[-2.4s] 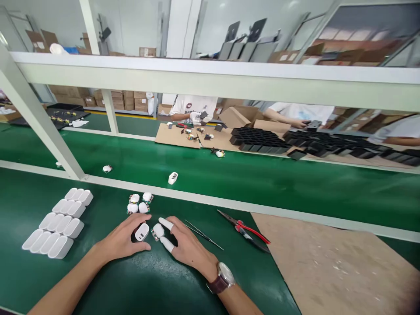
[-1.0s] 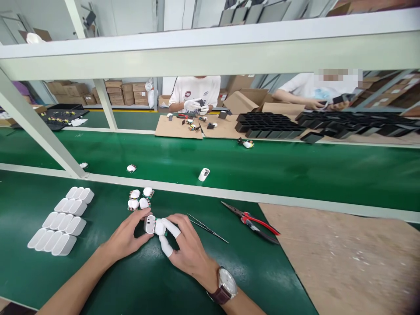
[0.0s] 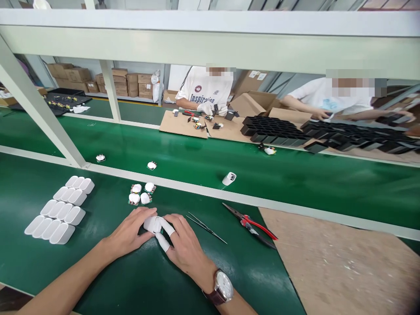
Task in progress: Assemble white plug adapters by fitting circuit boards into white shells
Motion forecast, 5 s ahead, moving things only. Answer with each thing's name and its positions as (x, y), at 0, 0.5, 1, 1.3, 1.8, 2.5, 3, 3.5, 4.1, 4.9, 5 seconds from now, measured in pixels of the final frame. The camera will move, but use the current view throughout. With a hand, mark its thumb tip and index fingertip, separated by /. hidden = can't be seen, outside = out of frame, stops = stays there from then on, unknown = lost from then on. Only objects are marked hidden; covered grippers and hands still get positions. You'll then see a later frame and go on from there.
white adapter shell: (150, 224) (155, 226) (156, 226) (156, 226) (156, 226) (158, 225) (160, 223) (162, 226) (165, 233) (139, 167) (139, 167)
white-capped circuit board: (152, 165) (152, 165) (152, 165) (152, 165) (211, 179) (173, 204) stops
white-capped circuit board: (100, 157) (100, 157) (142, 162) (150, 163) (187, 174) (161, 202) stops
left hand: (151, 230)/(156, 209) (152, 237)/(157, 214) (132, 166)/(131, 159) (156, 165)/(150, 161) (190, 182)/(188, 176) (154, 234)/(158, 230) (155, 228)/(161, 228) (156, 220)/(154, 221) (155, 221)/(154, 221) (122, 157)/(116, 150) (108, 156)/(103, 151)
right hand: (165, 233)/(158, 223) (160, 231)/(156, 223) (171, 221)/(163, 209) (170, 222)/(163, 210) (168, 221)/(162, 213) (172, 231)/(160, 212) (174, 230)/(162, 209) (172, 227)/(162, 209) (176, 222)/(169, 214) (179, 210)/(174, 205) (175, 209)/(173, 207)

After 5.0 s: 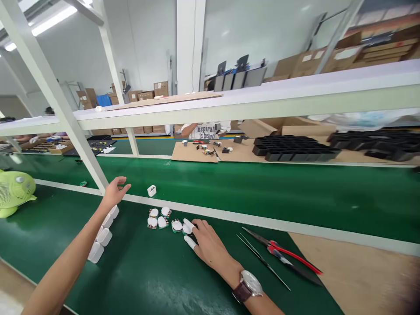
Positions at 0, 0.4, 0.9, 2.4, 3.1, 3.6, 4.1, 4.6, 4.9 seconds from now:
white adapter shell: (79, 242) (89, 243) (171, 245) (174, 243) (178, 248) (183, 239) (180, 230) (166, 184) (172, 188)
white-capped circuit board: (187, 228) (196, 239) (197, 242) (184, 253) (183, 256) hidden hidden hidden hidden
green circuit board: (83, 184) (83, 184) (83, 184) (83, 184) (83, 184) (83, 184) (83, 184) (83, 184) (151, 191)
left hand: (131, 185)/(127, 181) (111, 233)/(102, 233) (173, 246)/(170, 251) (177, 259)/(183, 232) (177, 264)/(186, 258) (179, 253)/(182, 254) (172, 231)/(173, 232) (161, 187)/(159, 188) (150, 192)/(151, 186)
right hand: (191, 235)/(189, 233) (197, 247)/(194, 231) (205, 249)/(196, 239) (194, 266)/(183, 244) (189, 263)/(181, 250) (199, 258)/(186, 239) (193, 251)/(186, 233) (183, 234)/(182, 229) (181, 236)/(182, 232)

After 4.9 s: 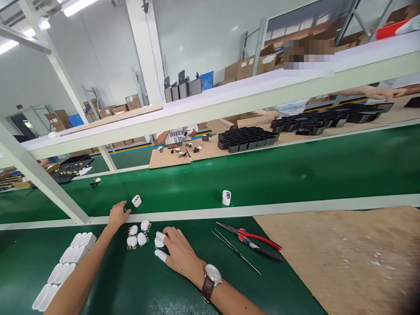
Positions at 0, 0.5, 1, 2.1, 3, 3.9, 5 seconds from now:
white adapter shell: (75, 239) (75, 239) (118, 238) (147, 266) (152, 271) (156, 275) (154, 277)
white-capped circuit board: (159, 242) (160, 244) (159, 245) (153, 264) (150, 266) (155, 273) hidden
green circuit board: (125, 209) (124, 233) stops
left hand: (129, 208)/(129, 202) (109, 227)/(106, 224) (119, 244)/(116, 251) (153, 276)/(149, 245) (156, 282)/(153, 248) (157, 287)/(154, 249) (158, 290)/(161, 267)
right hand: (161, 249)/(162, 244) (167, 248)/(156, 238) (164, 248)/(158, 238) (167, 276)/(155, 256) (161, 280)/(153, 265) (158, 284)/(149, 278) (200, 257)/(196, 241)

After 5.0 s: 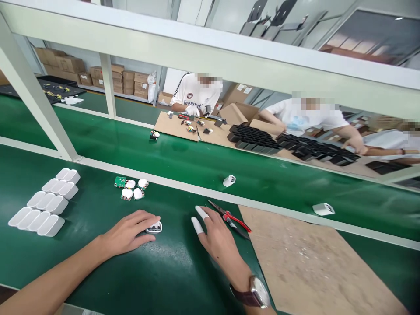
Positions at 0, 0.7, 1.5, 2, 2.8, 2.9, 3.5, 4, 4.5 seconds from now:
white adapter shell: (154, 227) (147, 228) (144, 222) (145, 223) (146, 222) (146, 222) (162, 222) (177, 210) (167, 201)
metal tweezers: (220, 220) (171, 225) (160, 230) (161, 226) (163, 227) (172, 220) (200, 222) (196, 219) (196, 219)
left hand: (152, 236)/(160, 220) (148, 229)/(152, 210) (151, 236)/(155, 211) (152, 235)/(157, 214) (150, 231)/(155, 215) (150, 231)/(154, 220) (148, 229)/(157, 226) (148, 211)/(149, 209) (139, 197)/(141, 195)
right hand: (196, 221)/(194, 208) (182, 231)/(172, 224) (174, 240)/(167, 249) (174, 236)/(166, 245) (179, 236)/(170, 238) (185, 229)/(177, 228) (173, 215)/(166, 208) (163, 218)/(157, 212) (165, 219)/(158, 216)

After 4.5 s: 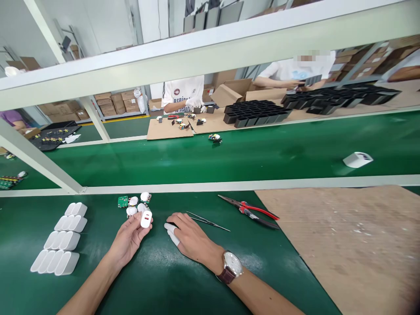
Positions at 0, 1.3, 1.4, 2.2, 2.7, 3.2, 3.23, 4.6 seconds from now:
white adapter shell: (146, 219) (147, 180) stops
white adapter shell: (70, 208) (73, 209) (72, 213) (146, 227) (149, 228) (152, 233) (152, 233) (155, 237)
white-capped circuit board: (142, 207) (142, 207) (142, 207) (166, 233) (162, 231) (158, 234) (158, 234) (154, 241)
left hand: (142, 215)/(144, 212) (82, 203)/(78, 205) (83, 208)/(78, 214) (153, 230)/(149, 232) (149, 242)/(150, 214) (153, 240)/(153, 216) (153, 240)/(154, 216) (156, 252)/(154, 217)
right hand: (174, 231)/(167, 230) (167, 225)/(158, 220) (158, 222)/(150, 215) (174, 238)/(160, 222) (171, 235)/(161, 229) (168, 237)/(158, 227) (168, 237)/(158, 228) (163, 243)/(154, 236)

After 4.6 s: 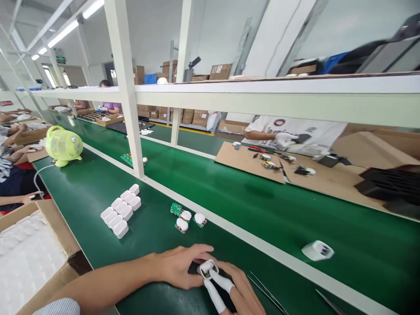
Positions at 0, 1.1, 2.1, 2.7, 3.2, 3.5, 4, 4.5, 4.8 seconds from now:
white adapter shell: (207, 268) (211, 272) hidden hidden (235, 284) (209, 265) (209, 272) stops
metal tweezers: (268, 293) (268, 293) hidden (264, 280) (273, 283) (267, 286) (251, 296) (225, 289) (223, 289)

